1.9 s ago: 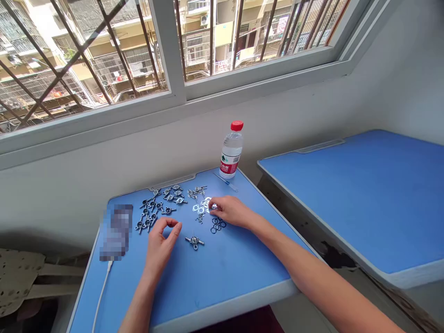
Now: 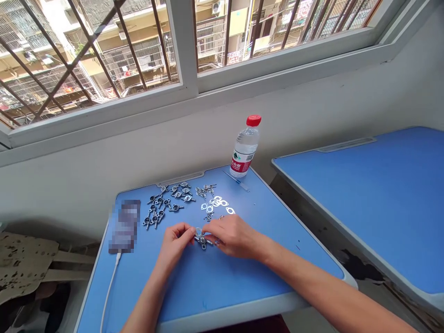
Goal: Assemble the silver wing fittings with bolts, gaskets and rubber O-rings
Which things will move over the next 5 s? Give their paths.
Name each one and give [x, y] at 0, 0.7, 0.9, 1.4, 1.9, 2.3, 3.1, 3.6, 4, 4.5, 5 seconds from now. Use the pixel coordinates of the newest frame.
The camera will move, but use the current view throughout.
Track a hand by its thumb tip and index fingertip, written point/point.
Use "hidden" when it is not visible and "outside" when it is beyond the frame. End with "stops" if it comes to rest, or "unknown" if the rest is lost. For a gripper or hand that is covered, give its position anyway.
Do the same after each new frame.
silver oval gasket: [198, 231] [202, 227] [201, 226] [201, 230] [204, 221] [203, 234] [203, 238] stops
small clear-handled screwdriver: hidden hidden hidden hidden [218, 222] hidden hidden [218, 248] [218, 249] [220, 250] [233, 213]
left hand: [197, 227]/[193, 241] [199, 231]/[204, 235] [199, 232]/[205, 231] [197, 228]/[202, 229] [203, 242]/[197, 221] [201, 244]/[202, 236] [203, 243]/[203, 238] [201, 242]/[202, 242] stops
right hand: [208, 234]/[205, 236] [202, 228]/[204, 237] [201, 233]/[206, 243] [205, 231]/[207, 241] [209, 223]/[209, 228] [213, 231]/[208, 236] [214, 243]/[214, 240] [214, 244]/[215, 245] [216, 247]/[217, 249] [218, 246]/[219, 251] [225, 213]/[225, 218]

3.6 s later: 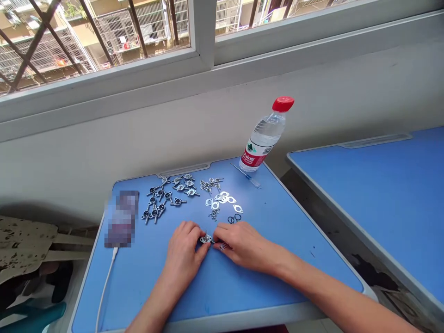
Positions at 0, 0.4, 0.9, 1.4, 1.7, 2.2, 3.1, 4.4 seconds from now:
small clear-handled screwdriver: [222, 247] [222, 249] [224, 249] [242, 212] [246, 200] [237, 203] hidden [217, 228]
small silver bolt: hidden hidden hidden hidden hidden hidden [215, 212] [205, 232]
right hand: [218, 243]/[218, 244] [219, 246]/[221, 248] [222, 245]/[223, 250] [232, 211]/[231, 216] [241, 200]/[237, 203] [230, 204]/[225, 206] [221, 212]/[218, 215] [210, 233]/[207, 237]

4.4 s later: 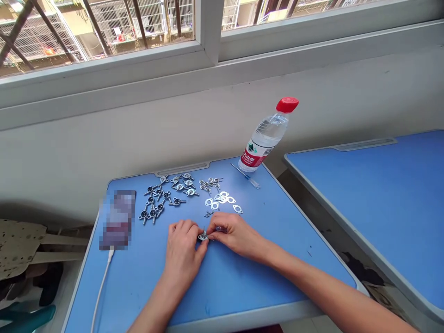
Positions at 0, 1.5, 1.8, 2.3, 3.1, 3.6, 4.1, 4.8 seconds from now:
small clear-handled screwdriver: [218, 228] [218, 225] [217, 226] [218, 227] [210, 226] stops
right hand: [211, 234]/[207, 239] [215, 219]/[217, 231] [212, 222]/[215, 234] [215, 222]/[216, 233] [210, 228]/[199, 223] [210, 230]/[201, 227] [212, 231]/[200, 225] [215, 230]/[201, 224]

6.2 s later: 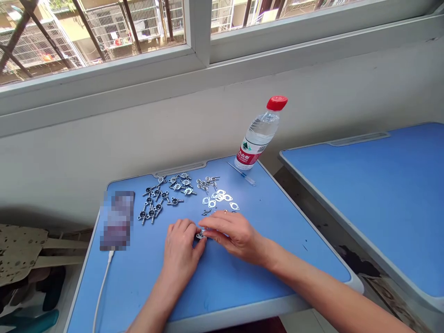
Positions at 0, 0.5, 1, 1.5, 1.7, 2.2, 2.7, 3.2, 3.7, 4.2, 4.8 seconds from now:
small clear-handled screwdriver: [204, 228] [221, 221] [206, 219] [280, 300] [273, 288] [260, 263] [249, 243] [226, 220] [224, 222] stops
left hand: [199, 237]/[200, 237] [199, 237]/[200, 237] [205, 247]/[200, 259] [186, 223]/[177, 243] [190, 221]/[179, 241] [187, 222]/[178, 239] [191, 230]/[194, 218] [199, 238]/[207, 228] [201, 239]/[205, 232] [201, 238]/[205, 236] [200, 238]/[205, 236]
right hand: [207, 230]/[199, 228] [213, 220]/[211, 219] [209, 215]/[207, 221] [308, 293]/[261, 275] [370, 309]/[292, 295] [285, 300]/[243, 300] [270, 240]/[250, 239] [217, 224]/[216, 230] [221, 224]/[221, 232] [219, 221]/[220, 229] [218, 222]/[218, 229]

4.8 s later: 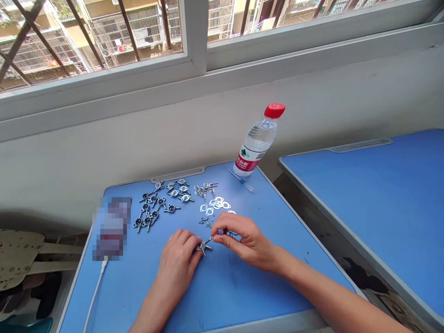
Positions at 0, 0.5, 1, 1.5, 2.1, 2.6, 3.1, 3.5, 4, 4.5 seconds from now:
small silver bolt: hidden hidden hidden hidden hidden hidden [210, 221] [207, 234] [206, 242] [202, 244]
right hand: [214, 234]/[214, 242] [212, 236]/[211, 243] [211, 238]/[212, 245] [211, 239]/[211, 246] [214, 236]/[210, 240] [220, 213]/[217, 219] [217, 218]/[214, 224] [211, 230]/[211, 236] [209, 237]/[204, 243] [207, 239]/[208, 248]

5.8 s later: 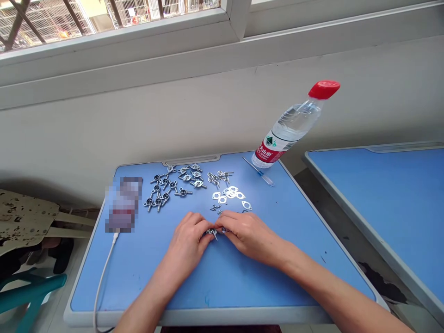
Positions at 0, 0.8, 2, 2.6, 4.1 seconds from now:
small clear-handled screwdriver: hidden [237, 215] [220, 225] [220, 224] [226, 224]
right hand: [225, 224]/[218, 231] [232, 212]/[224, 221] [225, 223]/[208, 222] [222, 225]/[209, 222] [221, 217]/[215, 218]

